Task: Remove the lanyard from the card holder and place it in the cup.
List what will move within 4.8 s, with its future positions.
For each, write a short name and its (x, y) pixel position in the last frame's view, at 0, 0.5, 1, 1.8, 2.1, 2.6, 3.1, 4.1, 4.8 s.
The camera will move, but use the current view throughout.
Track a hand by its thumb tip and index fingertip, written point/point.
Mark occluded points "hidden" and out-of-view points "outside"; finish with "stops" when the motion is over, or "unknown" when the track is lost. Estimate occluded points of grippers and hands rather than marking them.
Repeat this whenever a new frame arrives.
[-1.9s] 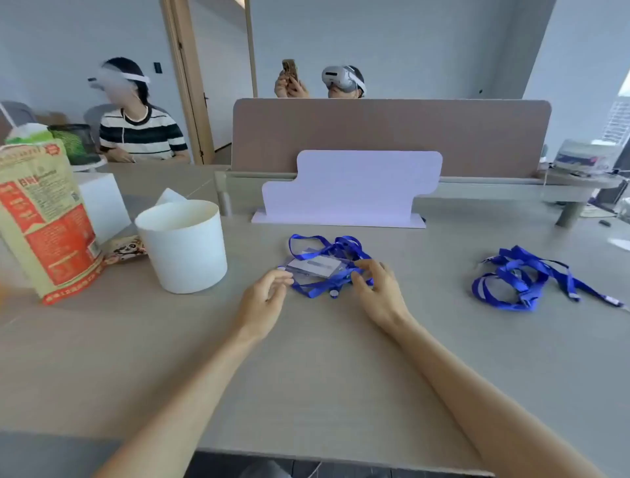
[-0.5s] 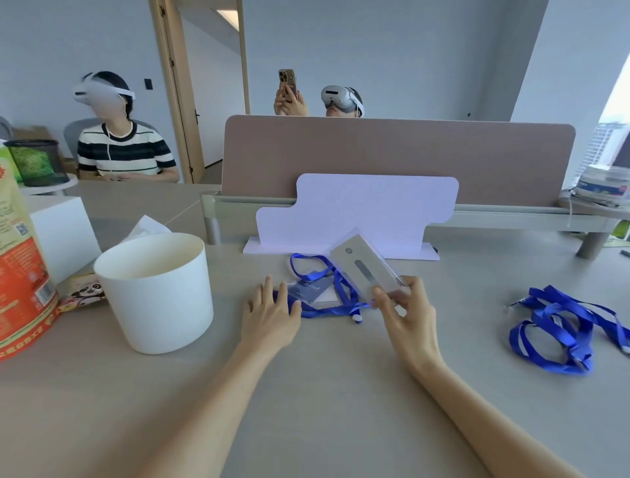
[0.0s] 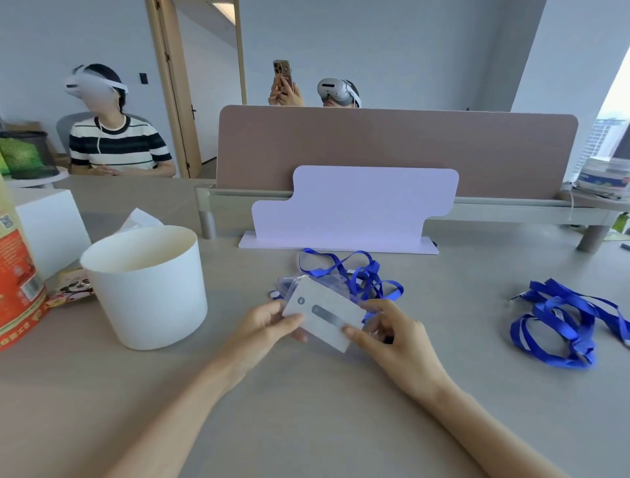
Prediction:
clear card holder with white card: (324, 312) (320, 295) (293, 297) (267, 321) (250, 323) (250, 323) (281, 339) (265, 390) (270, 391)
blue lanyard: (372, 291) (379, 299) (373, 307) (351, 306) (355, 290) (362, 315) (343, 294) (346, 304) (343, 313)
left hand: (305, 317)/(310, 313) (302, 290)/(304, 294) (265, 288)/(267, 277) (319, 312)/(321, 328) (290, 302)/(296, 320) (293, 297)/(302, 309) (289, 293)/(310, 299) (308, 356)/(303, 351) (322, 354)/(316, 352)
right hand: (348, 327)/(356, 307) (383, 319)/(378, 311) (398, 305)/(388, 308) (388, 307)/(381, 304) (405, 273)/(400, 282) (404, 304)/(394, 312) (383, 301)/(379, 289) (330, 346)/(321, 330) (335, 354)/(330, 354)

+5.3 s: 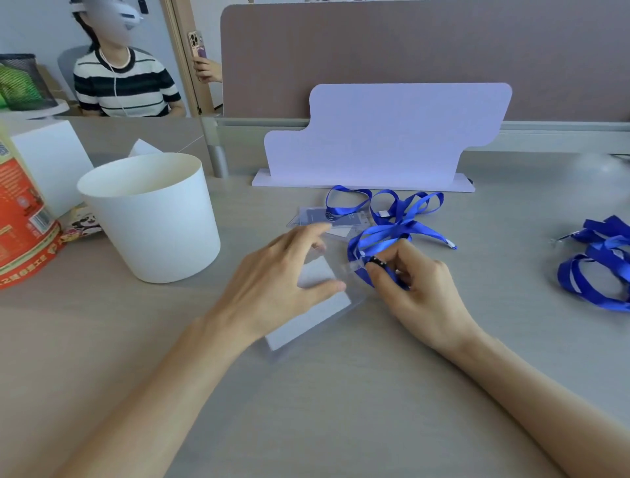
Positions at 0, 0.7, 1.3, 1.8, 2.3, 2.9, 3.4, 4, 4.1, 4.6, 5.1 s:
clear card holder with white card: (310, 307) (323, 289) (307, 351) (327, 300) (330, 296) (271, 279) (279, 280) (319, 282) (317, 280) (313, 280) (300, 285)
blue lanyard: (379, 244) (387, 243) (390, 245) (387, 248) (386, 248) (385, 251) (384, 251) (385, 248) (385, 248) (384, 250) (394, 259)
left hand: (343, 281)/(335, 230) (340, 300)/(339, 272) (360, 296)/(343, 295) (340, 290)/(333, 287) (340, 288)/(340, 290) (349, 282)/(325, 293) (341, 280)/(324, 293) (334, 277)/(329, 259) (332, 276)/(324, 260) (333, 269)/(312, 261) (367, 297)/(360, 251)
right hand: (371, 269)/(377, 276) (363, 273)/(371, 287) (358, 289)/(369, 280) (352, 290)/(354, 277) (354, 288)/(390, 281) (357, 289)/(415, 289) (357, 288)/(416, 287) (364, 284)/(415, 287) (364, 283)/(415, 286) (377, 260)/(403, 272) (401, 229)/(397, 221)

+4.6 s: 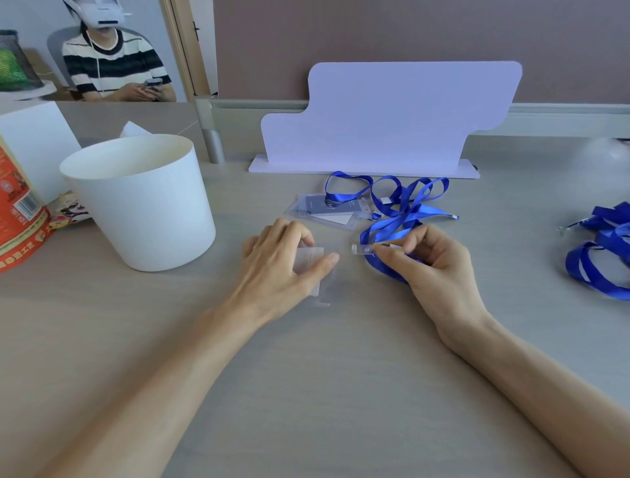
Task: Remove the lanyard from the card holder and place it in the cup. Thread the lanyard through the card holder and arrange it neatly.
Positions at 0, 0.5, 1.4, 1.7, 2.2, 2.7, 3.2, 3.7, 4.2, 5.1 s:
clear card holder with white card: (311, 268) (296, 273) stops
blue lanyard: (386, 237) (397, 246) (380, 230) (366, 229) (336, 193) (92, 117) (114, 150) hidden hidden hidden
blue lanyard: (600, 261) (600, 261) (600, 261) (600, 261) (600, 261) (600, 261) (600, 261) (600, 261) (600, 261) outside
left hand: (332, 257)/(310, 249) (368, 285)/(361, 238) (308, 218)/(322, 211) (329, 196)/(339, 202) (295, 187)/(317, 165) (51, 114)/(48, 114) (67, 135)/(75, 88) (183, 154)/(208, 146) (437, 234)/(451, 234) outside
right hand: (378, 247)/(406, 259) (405, 214)/(400, 206) (486, 207)/(491, 181) (412, 242)/(410, 215) (363, 215)/(386, 238) (137, 70)/(147, 107) (130, 111)/(143, 96) (237, 122)/(227, 120) (492, 221)/(474, 216) outside

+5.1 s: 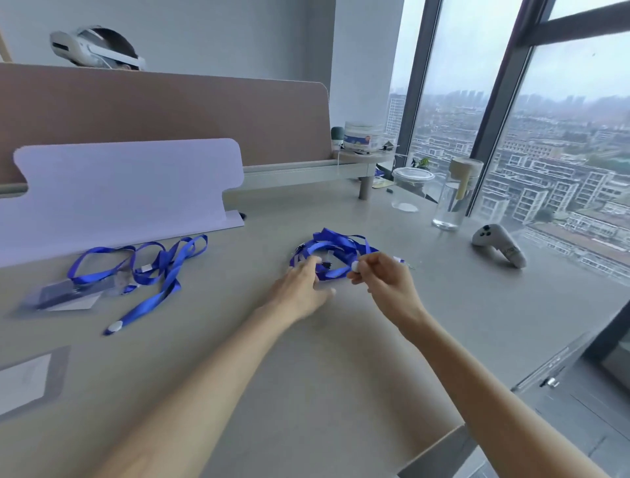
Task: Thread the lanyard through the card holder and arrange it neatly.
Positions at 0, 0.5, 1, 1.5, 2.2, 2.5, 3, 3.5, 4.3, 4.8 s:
clear card holder with white card: (25, 384) (25, 384) (25, 384) (25, 384) (25, 384) (25, 384) (25, 384) (9, 387) outside outside
blue lanyard: (330, 261) (343, 252) (244, 263) (151, 286) (149, 288) (135, 289) (95, 308) (93, 309) (45, 320) (58, 317)
left hand: (333, 287)/(320, 262) (322, 259)/(339, 249) (266, 211)/(265, 238) (147, 248)/(148, 276) (169, 260)/(171, 281) (141, 266)/(144, 280) (58, 305)/(75, 282) (8, 393)/(23, 341) (1, 412)/outside outside
right hand: (363, 265)/(356, 270) (386, 254)/(372, 260) (290, 280)/(319, 240) (277, 280)/(275, 275) (244, 304)/(249, 279) (248, 303)/(225, 296) (143, 281)/(145, 298) (82, 323)/(98, 339) (50, 339)/(61, 350) (56, 351)/(78, 365)

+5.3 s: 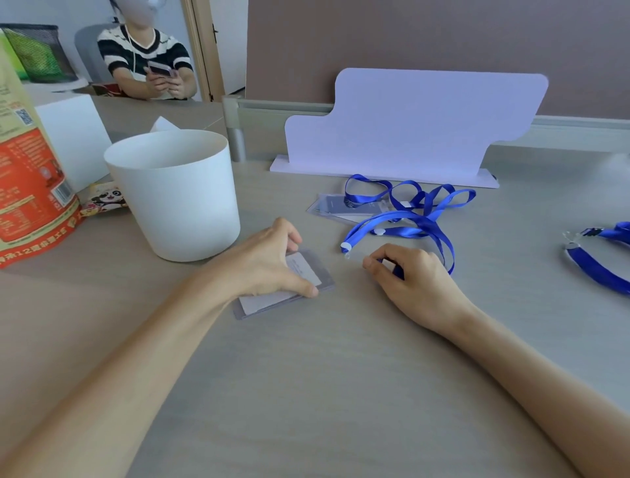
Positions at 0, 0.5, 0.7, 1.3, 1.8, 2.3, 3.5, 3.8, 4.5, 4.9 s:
clear card holder with white card: (282, 284) (305, 272) (308, 271) (317, 319) (324, 328) (331, 326) (320, 328) (317, 327) (313, 324) (312, 329)
left hand: (320, 290)/(300, 240) (341, 256)/(344, 222) (340, 252)/(345, 223) (348, 269)/(345, 261) (354, 272)/(348, 278) (359, 270)/(355, 283) (351, 273)/(349, 291) (348, 273)/(347, 290) (345, 275)/(339, 285) (343, 275)/(338, 286)
right hand: (369, 257)/(370, 270) (368, 253)/(367, 264) (369, 253)/(368, 264) (366, 249)/(355, 248) (360, 256)/(353, 251) (360, 258)/(362, 252) (356, 273)/(360, 265) (357, 276)/(360, 263) (352, 274)/(355, 263) (352, 276)/(370, 254)

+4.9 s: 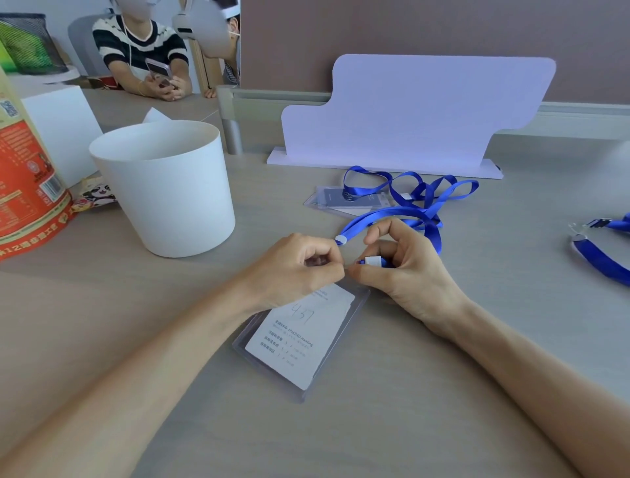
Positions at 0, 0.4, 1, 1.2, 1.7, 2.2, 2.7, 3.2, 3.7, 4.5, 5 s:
clear card holder with white card: (300, 330) (305, 326) (303, 329) (295, 335) (306, 326) (389, 263) outside outside (546, 203) (564, 198) (564, 198)
blue lanyard: (399, 217) (399, 216) (399, 216) (398, 216) (409, 221) (466, 278) (560, 340) (563, 348) (470, 329) (552, 290) outside
left hand: (340, 270)/(335, 281) (336, 263)/(332, 277) (340, 270)/(337, 277) (339, 281)/(332, 283) (342, 267)/(338, 279) (373, 251)/(376, 197) (589, 158)/(523, 136) (592, 196)/(591, 209) (516, 199)/(507, 207) (539, 218)/(545, 220) (548, 218)/(545, 217)
right hand: (349, 271)/(367, 249) (351, 269)/(358, 255) (351, 267)/(363, 259) (350, 274)/(376, 257) (354, 262)/(355, 257) (454, 243)/(455, 235) outside outside (628, 245)/(604, 240) outside/(616, 267) outside

